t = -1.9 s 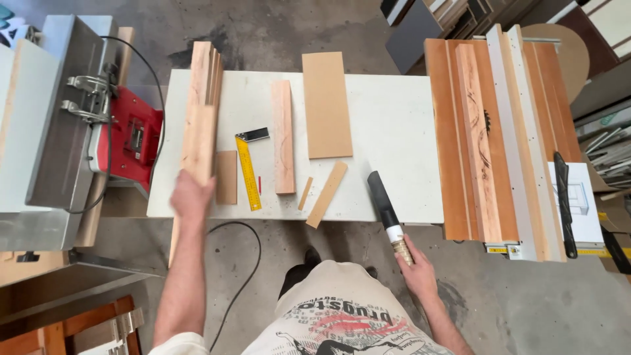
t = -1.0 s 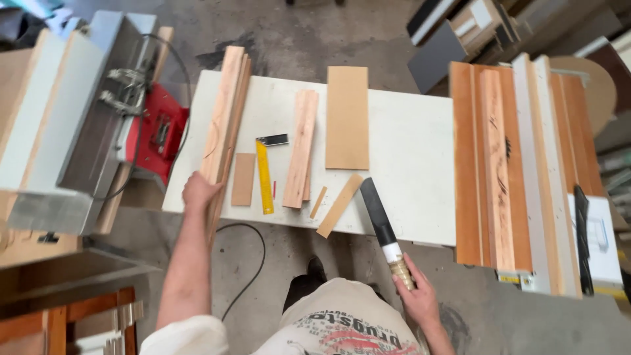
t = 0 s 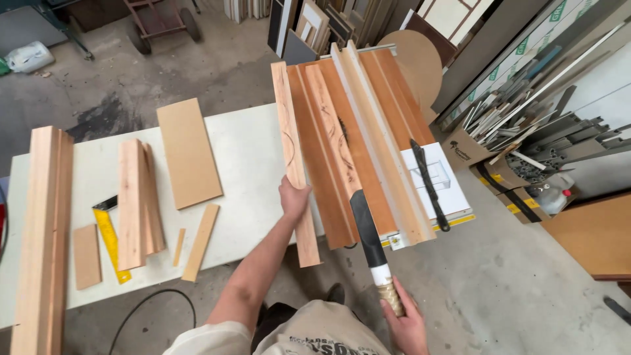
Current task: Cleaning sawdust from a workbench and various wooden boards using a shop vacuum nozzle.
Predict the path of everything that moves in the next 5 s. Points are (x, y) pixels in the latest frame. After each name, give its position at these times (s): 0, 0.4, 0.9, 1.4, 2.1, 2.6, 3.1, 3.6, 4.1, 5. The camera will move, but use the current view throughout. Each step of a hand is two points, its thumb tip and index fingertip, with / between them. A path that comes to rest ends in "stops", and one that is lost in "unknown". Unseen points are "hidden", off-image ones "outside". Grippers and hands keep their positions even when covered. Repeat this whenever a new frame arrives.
black vacuum nozzle with hose: (369, 235) (391, 239) (382, 232) (306, 225) (293, 239) (346, 235) (375, 240) (369, 237) (318, 228) (282, 239)
long wooden board with a curved pencil mark: (293, 161) (313, 154) stops
long pale wooden board: (36, 237) (36, 237) (36, 237) (36, 237) (33, 222) (255, 152) (297, 154) stops
long reddish wooden board with dark grain: hidden hidden hidden hidden (54, 237) (54, 237) (54, 237) (54, 237) (54, 237) (58, 200)
left hand: (309, 186)/(292, 176) (327, 177)/(306, 170) (331, 172)/(305, 170) (79, 255)/(59, 260) (52, 286)/(27, 291) (282, 206)/(255, 191) (315, 192)/(294, 182) (315, 194)/(294, 186) (158, 227)/(156, 228) (83, 280)/(59, 275)
right hand: (384, 302)/(396, 278) (408, 303)/(419, 280) (406, 292)/(414, 270) (335, 281)/(342, 253) (319, 296)/(325, 270) (371, 294)/(378, 270) (400, 301)/(407, 275) (395, 296)/(400, 272) (351, 281)/(354, 255) (308, 297)/(315, 270)

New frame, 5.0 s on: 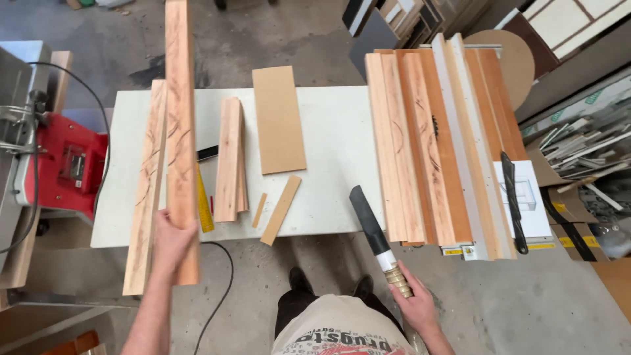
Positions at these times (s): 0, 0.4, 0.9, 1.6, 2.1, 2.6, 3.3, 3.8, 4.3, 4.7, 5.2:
black vacuum nozzle with hose: (371, 225) (408, 234) (445, 246) (417, 230) (365, 221) (360, 222) (424, 234) (434, 239) (418, 229) (397, 223) (427, 234)
long reddish wooden board with dark grain: (180, 143) (338, 146) (370, 145) stops
long wooden board with dark squiggles: (146, 185) (146, 185) (146, 185) (146, 185) (146, 181) (131, 157) (373, 144) (389, 147) (382, 146) stops
short wooden board with a small knot: (228, 159) (228, 159) (228, 159) (228, 159) (228, 159) (228, 159) (228, 159) (228, 159) (228, 159) (226, 153) (369, 155)
left hand: (196, 223)/(172, 213) (351, 207)/(331, 199) (384, 195)/(364, 188) (333, 189)/(318, 178) (155, 250)/(130, 254) (149, 232)/(126, 225) (361, 198)/(339, 185) (367, 203)/(347, 193) (284, 204)/(273, 192) (234, 187)/(217, 187) (374, 187)/(357, 183)
right hand: (392, 286)/(400, 262) (428, 299)/(436, 276) (466, 310)/(473, 288) (444, 292)/(449, 267) (390, 280)/(398, 255) (384, 284)/(391, 258) (444, 298)/(452, 276) (456, 302)/(462, 280) (444, 292)/(450, 267) (422, 285)/(429, 261) (440, 301)/(452, 278)

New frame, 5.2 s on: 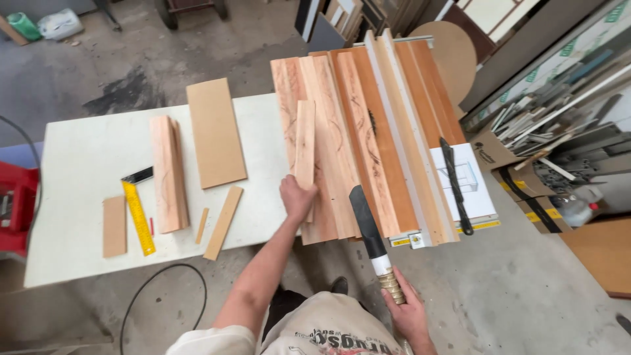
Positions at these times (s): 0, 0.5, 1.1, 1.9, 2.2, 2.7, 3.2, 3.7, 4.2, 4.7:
black vacuum nozzle with hose: (368, 227) (376, 227) (349, 220) (365, 223) (354, 222) (354, 230) (372, 233) (340, 226) (353, 240) (374, 247)
short wooden board with a small knot: (305, 156) (331, 162) stops
short wooden board: (166, 174) (166, 174) (187, 150) (314, 151) stops
short wooden board with a curved mark: hidden hidden (165, 174) (165, 174) (166, 170) (271, 130) (299, 138) stops
short wooden board with dark grain: hidden hidden hidden hidden hidden (170, 174) (170, 174) (167, 169) (261, 122) (285, 112)
left hand: (314, 187)/(298, 185) (303, 173)/(282, 170) (206, 191)/(188, 191) (261, 168)/(249, 162) (179, 199)/(166, 199) (275, 167)/(262, 159) (265, 162)/(254, 154) (183, 203)/(168, 209) (265, 158)/(252, 157) (288, 143)/(277, 141)
right hand: (384, 292)/(395, 268) (396, 291)/(406, 268) (370, 284)/(379, 258) (385, 285)/(395, 262) (374, 284)/(384, 259) (372, 295)/(383, 270) (388, 298)/(400, 275) (361, 287)/(370, 262) (370, 304)/(381, 280) (389, 313)/(402, 289)

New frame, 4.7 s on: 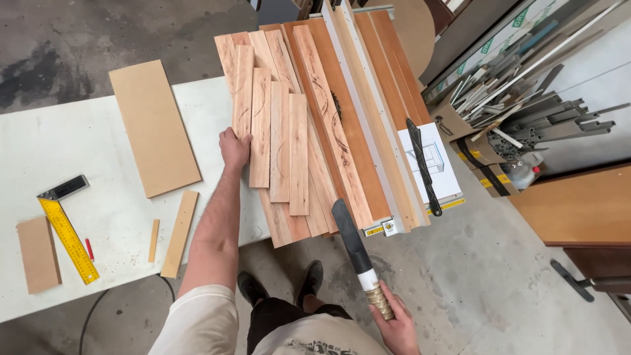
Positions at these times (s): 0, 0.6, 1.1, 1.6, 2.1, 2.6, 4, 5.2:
black vacuum nozzle with hose: (352, 242) (318, 235) (265, 238) (231, 251) (205, 245) (211, 243) (222, 250) (226, 246)
narrow MDF strip: (179, 234) (179, 234) (179, 234) (183, 223) (63, 238) (60, 231) (106, 229) (97, 265)
yellow try square with black handle: (68, 237) (68, 237) (68, 237) (68, 237) (68, 237) (48, 198) (107, 197) (159, 248)
small rectangular MDF piece: (38, 254) (38, 254) (38, 254) (38, 254) (38, 254) (38, 254) (131, 223) (117, 272)
left hand: (249, 135)/(236, 133) (249, 197)/(250, 196) (158, 242)/(152, 242) (192, 235)/(173, 229) (82, 247)/(62, 251) (79, 246)/(69, 244) (125, 242)/(105, 243) (94, 246)/(100, 242)
right hand: (372, 308)/(382, 282) (357, 292)/(358, 264) (304, 298)/(308, 267) (250, 327)/(264, 294) (232, 317)/(243, 284) (240, 312)/(249, 278) (254, 311)/(262, 278) (256, 306)/(265, 274)

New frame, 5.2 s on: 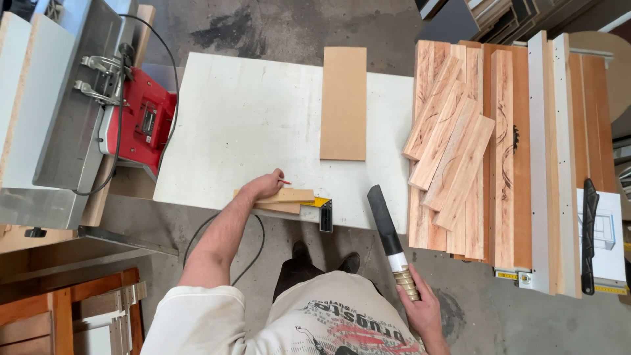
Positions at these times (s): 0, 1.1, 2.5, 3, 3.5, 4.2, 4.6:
black vacuum nozzle with hose: (385, 225) (368, 218) (245, 232) (294, 192) (303, 132) (295, 99) (271, 152)
narrow MDF strip: (278, 196) (265, 205) (175, 253) (171, 248) (170, 249) (180, 261) (182, 250)
yellow try square with black handle: (317, 202) (319, 192) (82, 254) (82, 242) (79, 231) (118, 222) (95, 233)
small rectangular MDF piece: (280, 207) (265, 216) (176, 265) (175, 258) (174, 259) (185, 270) (188, 260)
left hand: (281, 181)/(281, 179) (263, 193)/(260, 199) (179, 240)/(183, 241) (176, 232)/(179, 234) (172, 233)/(179, 235) (180, 244)/(185, 245) (185, 234)/(191, 235)
right hand: (399, 288)/(411, 264) (386, 268)/(392, 244) (252, 283)/(265, 261) (295, 235)/(310, 221) (305, 164)/(319, 153) (303, 129)/(312, 115) (292, 181)/(300, 165)

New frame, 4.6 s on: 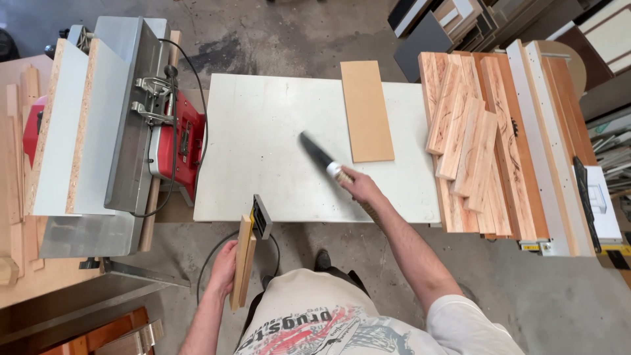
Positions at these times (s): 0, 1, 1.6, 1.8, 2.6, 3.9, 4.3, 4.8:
black vacuum nozzle with hose: (318, 154) (280, 236) (263, 188) (264, 171) (275, 98) (224, 179) (217, 218) (250, 178)
narrow MDF strip: (241, 261) (207, 270) (196, 279) (195, 276) (211, 241) (200, 274) (194, 286) (193, 288)
yellow try square with black handle: (255, 218) (219, 224) (207, 230) (205, 226) (217, 193) (200, 225) (197, 235) (198, 237)
small rectangular MDF piece: (248, 270) (213, 280) (205, 288) (204, 285) (220, 248) (211, 280) (205, 293) (204, 296)
left hand: (241, 244)/(246, 245) (207, 255)/(210, 257) (194, 263)/(198, 263) (194, 260)/(197, 260) (207, 222)/(213, 223) (193, 256)/(199, 256) (187, 271)/(194, 269) (188, 271)/(193, 272)
right hand: (343, 178)/(345, 164) (312, 273)/(312, 251) (287, 219)/(291, 202) (284, 204)/(290, 187) (294, 125)/(296, 113) (258, 204)/(257, 187) (258, 241)/(254, 222) (271, 211)/(276, 195)

